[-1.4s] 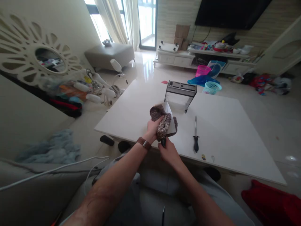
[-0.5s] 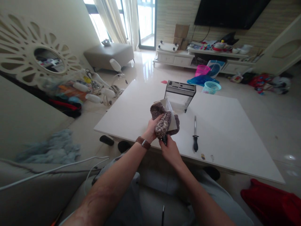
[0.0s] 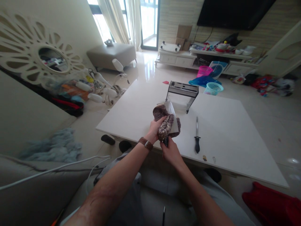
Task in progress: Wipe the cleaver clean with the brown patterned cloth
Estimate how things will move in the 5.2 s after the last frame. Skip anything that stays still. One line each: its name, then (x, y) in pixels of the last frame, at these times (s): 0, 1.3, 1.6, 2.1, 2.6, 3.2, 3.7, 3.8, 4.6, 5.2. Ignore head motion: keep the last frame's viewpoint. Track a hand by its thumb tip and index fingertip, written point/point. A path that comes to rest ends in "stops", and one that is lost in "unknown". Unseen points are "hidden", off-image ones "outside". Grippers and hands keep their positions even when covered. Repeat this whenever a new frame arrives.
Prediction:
cleaver with black handle: (173, 121) (173, 122) (168, 118) (174, 111) (171, 113) (170, 112) (169, 116) (169, 115) (173, 118) (174, 118)
brown patterned cloth: (164, 122) (165, 123) (159, 116) (164, 114) (162, 115) (161, 112) (161, 116) (160, 117) (164, 116) (165, 117)
left hand: (167, 116)/(166, 117) (168, 116)/(166, 117) (161, 110)/(160, 112) (165, 107)/(164, 109) (164, 108)/(162, 110) (161, 105)/(160, 107) (162, 109)/(161, 112) (161, 109)/(161, 112) (165, 110)/(165, 112) (166, 111)/(166, 113)
right hand: (162, 142)/(162, 141) (162, 142)/(162, 142) (162, 141)/(164, 143) (166, 132)/(166, 131) (162, 133)/(162, 130) (162, 134)/(162, 131) (161, 136)/(161, 133) (160, 137)/(160, 134) (164, 139)/(164, 136) (165, 140)/(165, 136)

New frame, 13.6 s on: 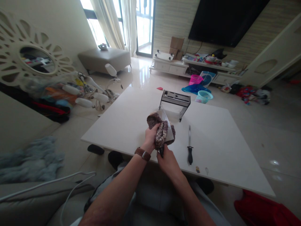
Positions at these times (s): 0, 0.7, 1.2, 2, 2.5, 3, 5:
cleaver with black handle: (168, 130) (168, 130) (168, 130) (168, 129) (169, 129) (169, 130) (161, 128)
brown patterned cloth: (159, 129) (159, 129) (160, 129) (159, 129) (160, 129) (160, 129) (152, 125)
left hand: (160, 123)/(160, 125) (160, 123)/(160, 125) (160, 123)/(160, 125) (161, 123)/(160, 125) (161, 123)/(160, 125) (161, 124)/(160, 125) (152, 118)/(152, 120)

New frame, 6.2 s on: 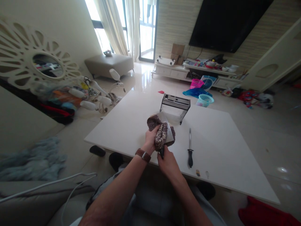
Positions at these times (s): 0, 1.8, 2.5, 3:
cleaver with black handle: (168, 131) (161, 128) (157, 130) (169, 124)
brown patterned cloth: (159, 131) (149, 126) (145, 125) (166, 136)
left hand: (160, 125)/(160, 126) (151, 120)/(152, 120) (145, 118)/(145, 119) (172, 134)/(165, 129)
right hand: (160, 154)/(160, 150) (160, 154)/(160, 153) (160, 156)/(160, 154) (168, 152)/(168, 147)

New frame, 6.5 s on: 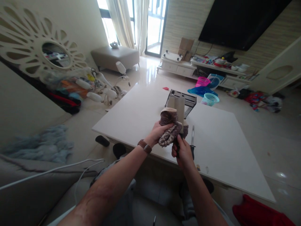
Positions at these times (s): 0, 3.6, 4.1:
cleaver with black handle: (178, 112) (174, 143) (185, 126)
brown patterned cloth: (170, 127) (185, 130) (202, 127)
left hand: (175, 124)/(171, 122) (174, 127)/(177, 133) (183, 147)/(177, 147)
right hand: (177, 135)/(176, 142) (182, 135)/(181, 134) (199, 131)/(204, 131)

